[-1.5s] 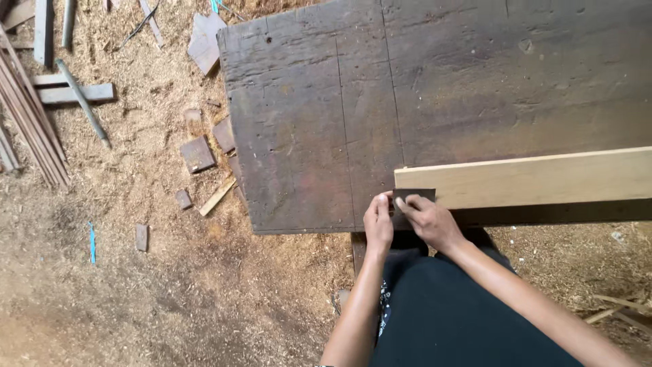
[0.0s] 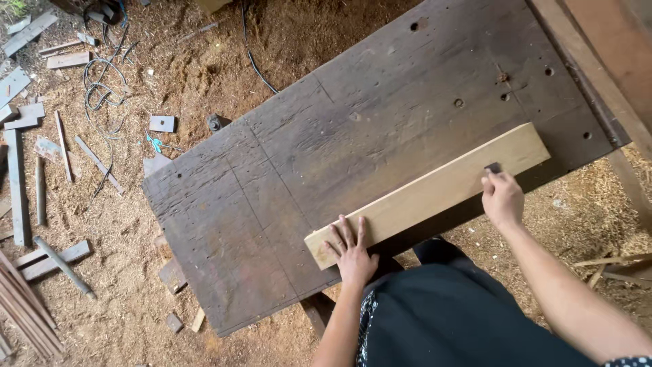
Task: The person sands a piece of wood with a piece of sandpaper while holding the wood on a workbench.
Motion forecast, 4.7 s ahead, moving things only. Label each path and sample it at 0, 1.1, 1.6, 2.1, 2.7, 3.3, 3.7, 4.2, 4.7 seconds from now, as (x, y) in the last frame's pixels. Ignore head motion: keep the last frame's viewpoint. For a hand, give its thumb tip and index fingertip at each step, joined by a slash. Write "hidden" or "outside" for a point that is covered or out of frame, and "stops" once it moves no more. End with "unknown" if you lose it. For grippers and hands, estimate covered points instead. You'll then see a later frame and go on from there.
light wooden plank: (433, 196) (441, 187) (433, 196) (422, 198) (435, 191) (438, 184) (423, 171) (428, 178) (429, 179)
dark sandpaper piece: (493, 169) (412, 195) (365, 230) (372, 221) (402, 213) (419, 191) (376, 194) (427, 170) (476, 147)
left hand: (376, 257)/(362, 217) (387, 244)/(354, 211) (339, 256)/(335, 242) (352, 262)/(323, 238) (349, 255)/(344, 221) (353, 246)/(342, 217) (347, 225)/(331, 206) (364, 223)/(341, 199) (384, 212)/(358, 191)
right hand: (485, 180)/(485, 178) (406, 208)/(406, 209) (362, 238)/(356, 235) (372, 237)/(363, 230) (398, 226)/(389, 217) (408, 202)/(407, 195) (364, 207)/(363, 189) (404, 183)/(401, 163) (458, 168)/(453, 146)

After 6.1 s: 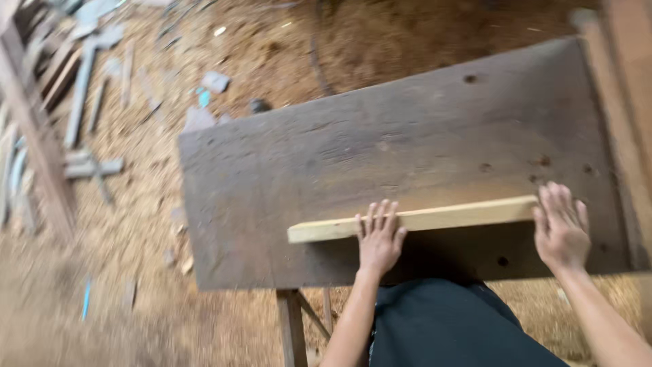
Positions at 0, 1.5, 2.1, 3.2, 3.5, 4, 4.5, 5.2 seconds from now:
light wooden plank: (423, 219) (408, 215) (410, 217) (415, 214) (415, 213) stops
dark sandpaper piece: hidden (374, 214) (444, 200) (470, 199) (445, 212) (488, 194) (525, 194) (422, 211)
left hand: (401, 226)/(389, 201) (348, 246)/(335, 213) (376, 243)/(359, 211) (385, 250)/(366, 211) (386, 250)/(368, 210) (385, 249)/(366, 209) (381, 248)/(363, 207) (378, 242)/(372, 204)
right hand: (540, 209)/(541, 187) (362, 226)/(361, 205) (425, 211)/(425, 189) (462, 216)/(455, 207) (444, 224)/(436, 214) (477, 209)/(470, 195) (498, 204)/(496, 191) (423, 224)/(418, 217)

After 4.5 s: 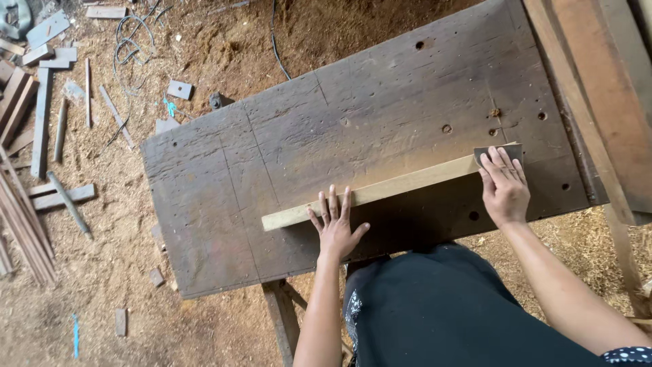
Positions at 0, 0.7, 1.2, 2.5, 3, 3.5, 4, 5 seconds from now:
light wooden plank: (392, 187) (391, 187) (393, 192) (396, 205) (399, 202) (390, 206) (402, 205) (385, 211)
dark sandpaper piece: (498, 155) (402, 185) (424, 185) (416, 195) (445, 184) (441, 194) (482, 191) (432, 197)
left hand: (368, 227)/(346, 189) (364, 222)/(354, 184) (357, 215)/(354, 195) (362, 224)/(355, 201) (366, 222)/(358, 200) (352, 230)/(349, 206) (333, 253)/(312, 217) (301, 246)/(279, 216)
right hand: (474, 168)/(471, 156) (405, 198)/(399, 192) (414, 206)/(409, 192) (407, 215)/(400, 200) (426, 204)/(419, 189) (422, 216)/(417, 197) (462, 203)/(464, 191) (411, 206)/(412, 200)

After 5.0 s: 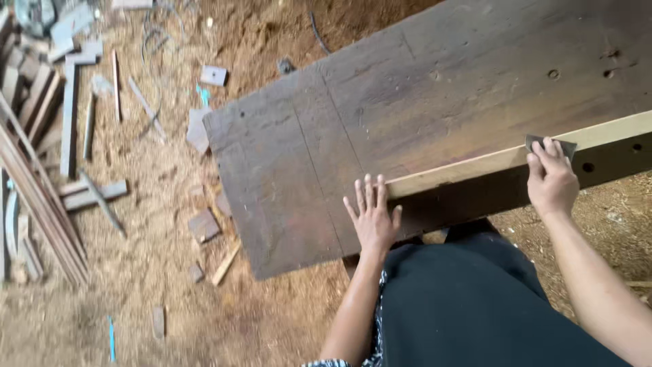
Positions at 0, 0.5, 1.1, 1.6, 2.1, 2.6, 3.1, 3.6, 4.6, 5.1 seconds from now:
light wooden plank: (512, 158) (516, 156) (505, 158) (504, 159) (505, 161) (508, 148) (513, 146) (509, 144) stops
dark sandpaper piece: (550, 148) (479, 165) (439, 174) (398, 187) (401, 189) (459, 166) (481, 151) (457, 156) (435, 164) (404, 178)
left hand: (399, 209)/(381, 175) (391, 212)/(379, 191) (379, 213)/(365, 189) (372, 217)/(360, 194) (370, 219)/(363, 193) (393, 221)/(383, 180) (395, 215)/(382, 173) (395, 208)/(383, 166) (376, 202)/(383, 170) (376, 204)/(372, 165)
right hand: (523, 160)/(522, 154) (455, 183)/(453, 170) (430, 197)/(423, 182) (395, 208)/(388, 193) (398, 208)/(388, 198) (450, 184)/(442, 172) (458, 167)/(458, 162) (442, 173)/(440, 161) (429, 184)/(420, 171) (401, 194)/(393, 182)

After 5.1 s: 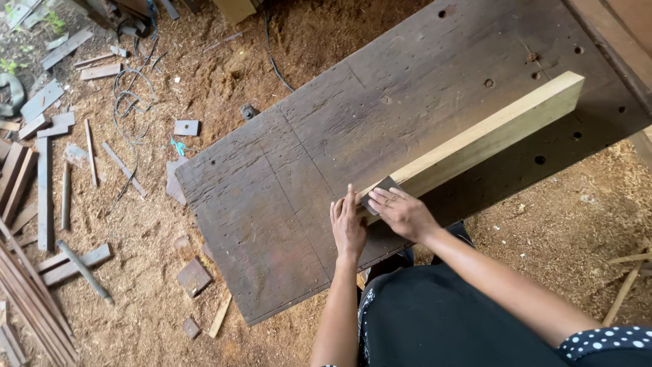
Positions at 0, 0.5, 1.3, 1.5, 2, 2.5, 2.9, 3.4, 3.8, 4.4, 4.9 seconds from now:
light wooden plank: (471, 145) (474, 153) (459, 164) (460, 165) (461, 166) (469, 161) (469, 157) (468, 159) (455, 163) (454, 159) (456, 165)
dark sandpaper piece: (381, 194) (477, 150) (505, 132) (547, 113) (530, 128) (539, 127) (556, 115) (470, 150) (353, 199) (446, 174) (533, 137)
left hand: (360, 222)/(349, 186) (377, 228)/(361, 192) (453, 212)/(438, 170) (450, 210)/(435, 169) (448, 210)/(435, 168) (453, 206)/(441, 166) (440, 210)/(424, 175) (393, 235)/(371, 202) (351, 250)/(324, 222) (386, 235)/(361, 196) (441, 206)/(423, 165)
right hand: (381, 209)/(372, 199) (466, 163)/(456, 161) (502, 150)/(491, 144) (531, 125)/(522, 132) (513, 140)/(508, 137) (523, 144)/(518, 141) (540, 135)/(536, 124) (459, 163)/(458, 152) (353, 215)/(346, 201) (441, 193)/(431, 184) (520, 154)/(516, 144)

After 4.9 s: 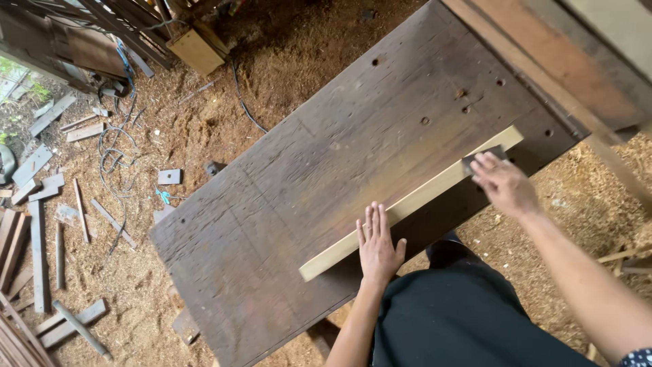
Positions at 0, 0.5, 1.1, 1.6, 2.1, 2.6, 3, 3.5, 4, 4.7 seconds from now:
light wooden plank: (413, 202) (410, 200) (402, 195) (398, 199) (402, 187) (411, 208) (410, 214) (402, 216) stops
dark sandpaper piece: (485, 161) (500, 132) (495, 127) (488, 118) (475, 140) (484, 165) (481, 167) (465, 169) (413, 205) (461, 165)
left hand: (406, 243)/(381, 206) (413, 233)/(390, 196) (402, 228)/(383, 190) (396, 221)/(381, 181) (397, 212)/(385, 173) (397, 231)/(389, 197) (406, 257)/(378, 220) (378, 278)/(356, 245) (379, 277)/(358, 243) (358, 276)/(341, 257)
right hand: (476, 179)/(471, 169) (499, 151)/(490, 140) (507, 128)/(496, 132) (497, 130)/(494, 124) (474, 157)/(470, 143) (484, 186)/(479, 173) (471, 183)/(471, 172) (462, 182)/(459, 177) (413, 218)/(408, 209) (450, 184)/(448, 183)

